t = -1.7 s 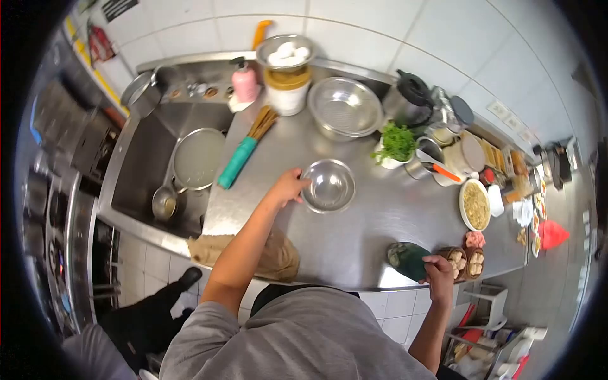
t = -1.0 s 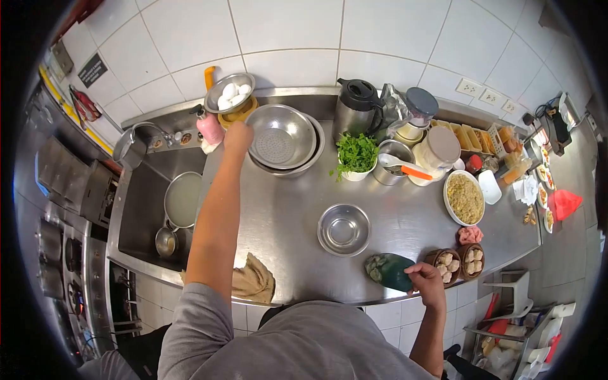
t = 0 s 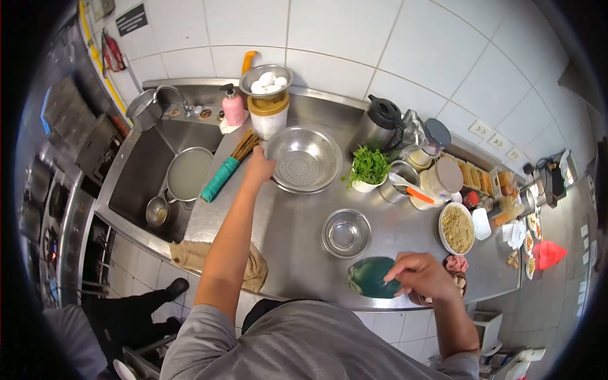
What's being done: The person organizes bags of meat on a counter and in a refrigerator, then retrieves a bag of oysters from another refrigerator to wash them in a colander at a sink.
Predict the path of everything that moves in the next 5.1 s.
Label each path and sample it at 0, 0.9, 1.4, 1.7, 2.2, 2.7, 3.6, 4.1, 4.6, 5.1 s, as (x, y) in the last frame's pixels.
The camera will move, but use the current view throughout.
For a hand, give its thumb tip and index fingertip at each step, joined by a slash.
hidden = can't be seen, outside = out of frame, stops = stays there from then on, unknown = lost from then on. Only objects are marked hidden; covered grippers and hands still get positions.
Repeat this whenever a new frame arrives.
perforated steel colander: (302, 159) (297, 188) (290, 171) (221, 154) (128, 190) (115, 204) (140, 197) (265, 191) (275, 188) (275, 188)
large steel mixing bowl: (304, 169) (297, 196) (306, 205) (288, 187) (205, 136) (151, 166) (193, 167) (267, 196) (269, 191) (269, 191)
green plastic oyster bag: (374, 276) (297, 191) (296, 174) (227, 156) (127, 191) (113, 204) (131, 204) (263, 194) (272, 183) (272, 183)
left hand: (273, 160)/(263, 151) (263, 188)/(255, 189) (251, 171)/(252, 173) (180, 164)/(185, 163) (105, 203)/(107, 203) (95, 221)/(97, 219) (109, 212)/(112, 208) (213, 184)/(212, 186) (220, 177)/(211, 174) (155, 200)/(155, 203)
right hand: (395, 275)/(387, 277) (330, 190)/(336, 174) (336, 176)/(335, 183) (320, 183)/(323, 183) (224, 141)/(228, 141) (158, 156)/(161, 154) (209, 172)/(214, 168) (306, 200)/(305, 205) (311, 162)/(317, 158) (203, 81)/(215, 71)

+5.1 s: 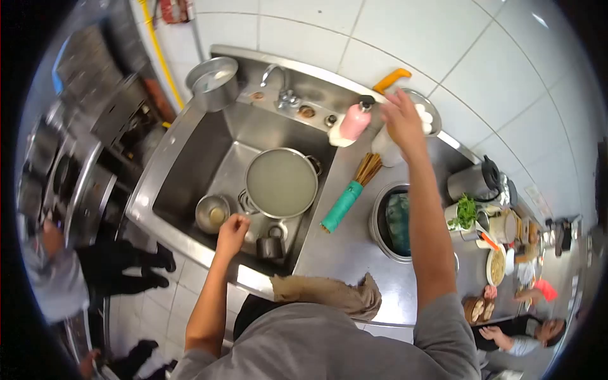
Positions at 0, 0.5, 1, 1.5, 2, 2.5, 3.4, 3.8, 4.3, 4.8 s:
green plastic oyster bag: (399, 221) (399, 221) (399, 221) (399, 221) (402, 225) (401, 228) (396, 232) (396, 237) stops
orange-handled knife: (389, 82) (381, 80) (473, 126) (478, 213) (502, 123) (452, 116) (458, 118) stops
left hand: (248, 222)/(246, 224) (213, 225)/(213, 229) (263, 228)/(262, 231) (383, 253)/(383, 250) (418, 228)/(414, 223) (413, 222)/(410, 221) (413, 251)/(410, 241) (407, 256)/(407, 245) (403, 253)/(403, 247) (403, 254)/(401, 251)
right hand: (392, 104)/(397, 92) (388, 56)/(409, 66) (511, 93)/(516, 83) (501, 199)/(511, 185) (518, 108)/(524, 104) (460, 112)/(471, 102) (415, 228)/(411, 215) (412, 240)/(398, 219) (409, 237)/(397, 219) (407, 237)/(401, 222)

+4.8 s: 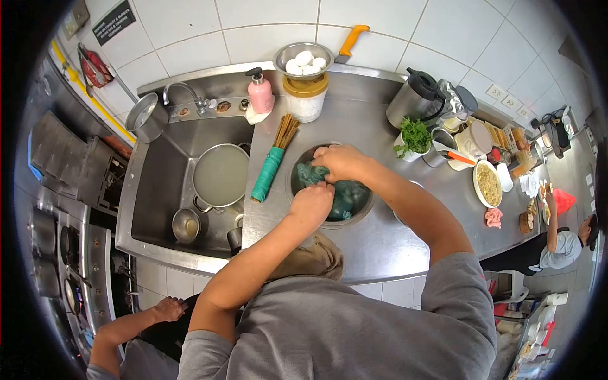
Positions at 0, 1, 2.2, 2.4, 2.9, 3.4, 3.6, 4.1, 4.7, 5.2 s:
green plastic oyster bag: (333, 188) (327, 177) (329, 161) (336, 147) (343, 137) (345, 141) (333, 145) (151, 180) hidden hidden
left hand: (326, 197)/(324, 194) (334, 223)/(328, 215) (333, 133)/(333, 138) (346, 121)/(345, 124) (325, 152)/(322, 147) (339, 144)/(334, 135) (331, 150)/(330, 134) (137, 183)/(139, 175) (141, 151)/(140, 143) (205, 108)/(205, 95)
right hand: (330, 178)/(318, 166) (330, 150)/(330, 149) (340, 152)/(340, 147) (337, 138)/(338, 131) (349, 126)/(346, 123) (350, 150)/(349, 136) (335, 149)/(338, 130) (273, 192)/(272, 174) (298, 204)/(305, 190) (358, 182)/(382, 171)

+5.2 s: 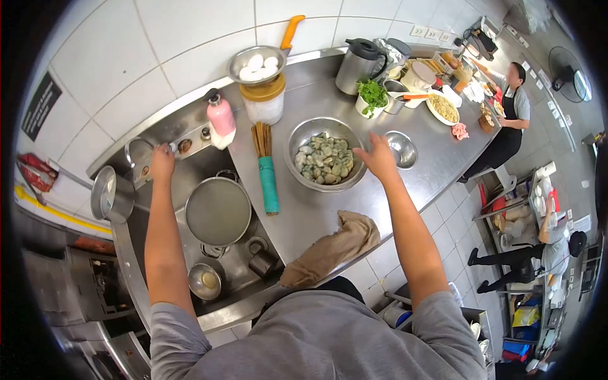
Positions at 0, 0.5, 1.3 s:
chrome gooseneck faucet: (150, 145) (152, 146) (166, 141)
left hand: (172, 154)/(165, 141) (175, 159)/(168, 153) (323, 174)/(322, 156)
right hand: (359, 150)/(373, 132) (359, 141)/(365, 134) (350, 171)/(338, 160)

